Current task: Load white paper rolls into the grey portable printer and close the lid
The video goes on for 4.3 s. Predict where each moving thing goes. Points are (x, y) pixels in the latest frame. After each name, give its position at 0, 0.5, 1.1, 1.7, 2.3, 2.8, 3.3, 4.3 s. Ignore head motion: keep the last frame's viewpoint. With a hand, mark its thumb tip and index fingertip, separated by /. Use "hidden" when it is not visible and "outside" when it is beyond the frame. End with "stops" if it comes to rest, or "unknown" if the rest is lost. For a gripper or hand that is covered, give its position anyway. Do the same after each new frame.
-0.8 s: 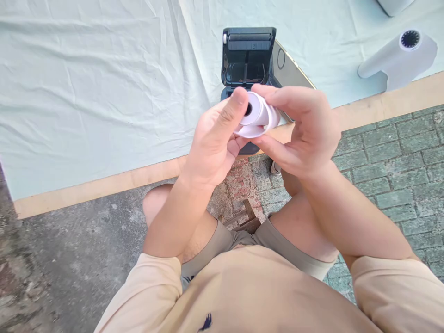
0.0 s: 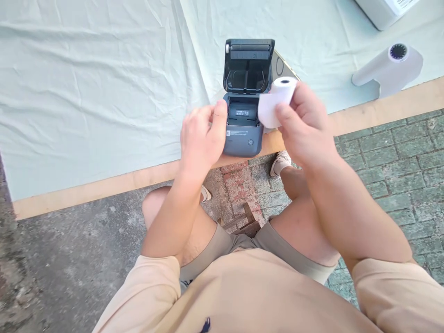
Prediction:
grey portable printer: (244, 111) (232, 108) (237, 115) (240, 120) (237, 121) (238, 116) (239, 127) (241, 124)
white paper roll with small core: (279, 99) (269, 97) (288, 83) (235, 112) (228, 118) (238, 126) (239, 146) (241, 137)
left hand: (217, 91)/(218, 129) (217, 95)/(209, 96) (221, 94)/(225, 100) (216, 96)/(227, 99) (218, 100)/(230, 94) (240, 134)/(217, 83) (240, 145)/(215, 83) (220, 116)/(225, 95)
right hand: (276, 105)/(268, 86) (269, 108)/(254, 86) (272, 98)/(277, 75) (234, 121)/(230, 116) (244, 110)/(243, 118) (252, 119)/(258, 115) (252, 105)/(253, 75) (247, 124)/(259, 95)

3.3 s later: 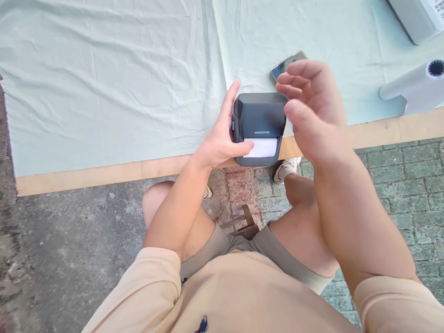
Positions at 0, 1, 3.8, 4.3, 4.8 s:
grey portable printer: (258, 128) (261, 125) (263, 115) (261, 115) (265, 112)
white paper roll with small core: (259, 147) (262, 138) (371, 73) stops
white paper roll with large black core: (415, 81) (415, 81) (293, 93) (265, 119) (265, 126)
left hand: (258, 146)/(238, 79) (239, 114)/(247, 93) (254, 114)/(254, 95) (252, 108)/(255, 94) (260, 131)/(249, 84)
right hand: (282, 106)/(283, 75) (267, 126)/(285, 97) (268, 118)/(277, 94) (261, 119)/(259, 127) unknown

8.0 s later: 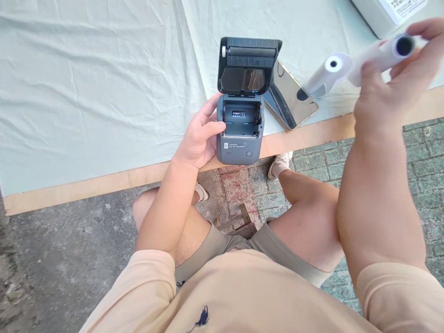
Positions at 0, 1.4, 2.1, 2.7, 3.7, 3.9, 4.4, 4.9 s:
grey portable printer: (241, 117) (238, 119) (238, 116) (240, 118) (242, 128) (242, 125) (240, 114) (241, 116)
white paper roll with small core: (325, 76) (245, 116) (240, 125) (240, 131) (241, 145) (241, 141) (241, 124) (352, 42)
white paper roll with large black core: (382, 58) (354, 75) stops
left hand: (229, 123)/(230, 97) (229, 122)/(228, 96) (236, 136)/(216, 82) (236, 149)/(219, 80) (221, 120)/(212, 79) (220, 115)/(212, 80) (228, 120)/(216, 81) (229, 120)/(217, 82)
right hand: (353, 83)/(380, 43) (241, 115)/(235, 110) (245, 122)/(248, 128) (282, 63)/(274, 46) (253, 141)/(247, 101) (253, 123)/(258, 104) (247, 121)/(235, 114) (344, 64)/(354, 5)

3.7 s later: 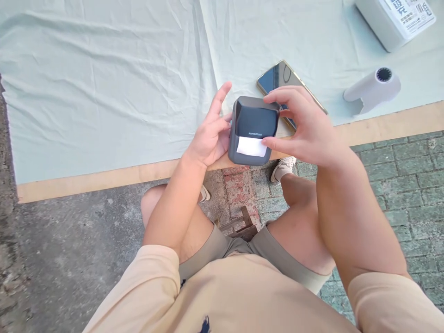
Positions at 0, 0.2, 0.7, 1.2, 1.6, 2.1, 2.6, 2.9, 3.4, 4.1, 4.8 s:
grey portable printer: (253, 130) (254, 128) (253, 117) stops
white paper roll with small core: (252, 146) (253, 142) (254, 126) (369, 55) (362, 60) (327, 78) stops
white paper roll with large black core: (370, 88) (370, 88) (370, 88) (370, 88) (370, 88) (370, 88) (364, 80) (415, 51) (264, 110) (257, 119) (252, 124)
left hand: (234, 122)/(227, 83) (233, 117)/(227, 83) (242, 122)/(232, 84) (243, 122)/(232, 85) (242, 123)/(232, 85) (241, 123)/(233, 86) (242, 123)/(232, 85) (242, 123)/(234, 85) (243, 119)/(234, 86) (242, 120)/(236, 87) (250, 130)/(237, 82)
right hand: (264, 143)/(261, 105) (266, 126)/(273, 107) (259, 124)/(247, 116) (358, 75)/(369, 21) (337, 79)/(363, 48) (364, 74)/(397, 42) (346, 96)/(374, 69) (411, 70)/(433, 50) (265, 123)/(256, 101) (260, 118)/(251, 115) (248, 135)/(246, 144)

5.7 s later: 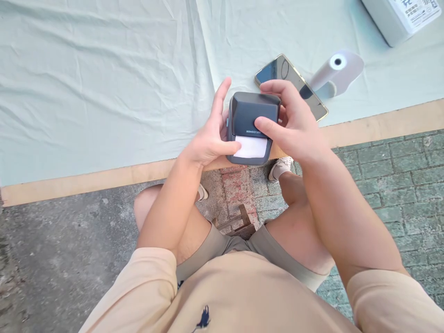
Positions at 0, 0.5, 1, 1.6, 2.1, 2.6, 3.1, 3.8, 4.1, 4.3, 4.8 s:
grey portable printer: (252, 128) (252, 126) (251, 113) stops
white paper roll with small core: (329, 73) (329, 73) (329, 73) (329, 73) (329, 73) (329, 73) (353, 52) (328, 77) (330, 79) (327, 73) (265, 109)
white paper roll with large black core: (250, 147) (251, 145) (252, 122) (268, 93) outside (385, 83) stops
left hand: (246, 146)/(228, 78) (229, 116)/(230, 86) (233, 115)/(233, 92) (237, 121)/(235, 93) stops
right hand: (257, 115)/(258, 91) (262, 123)/(264, 90) (283, 91)/(282, 95) (274, 109)/(269, 86) (417, 71)/outside (370, 82)/(420, 29) (334, 72)/(375, 23) (307, 91)/(315, 67) (329, 77)/(303, 80) (314, 90)/(324, 49) (259, 116)/(281, 108)

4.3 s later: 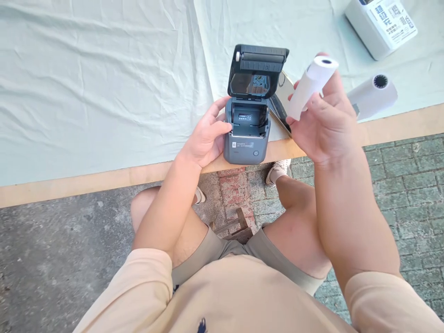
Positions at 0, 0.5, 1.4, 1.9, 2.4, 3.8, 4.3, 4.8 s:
grey portable printer: (248, 118) (247, 119) (243, 120) (246, 118) (246, 132) (248, 118) (251, 123) (251, 121)
white paper roll with small core: (311, 86) (257, 116) (243, 125) (245, 131) (245, 149) (249, 128) (335, 83) (332, 78)
left hand: (236, 125)/(234, 100) (235, 125)/(233, 99) (236, 126)/(236, 101) (245, 138)/(233, 90) (244, 150)/(225, 85) (235, 125)/(232, 94) (238, 126)/(236, 99) (238, 126)/(236, 100)
right hand: (304, 100)/(312, 63) (254, 122)/(274, 115) (254, 129)/(249, 133) (251, 137)/(253, 132) (272, 104)/(267, 82) (254, 125)/(244, 117) (328, 89)/(326, 54) (320, 93)/(338, 55)

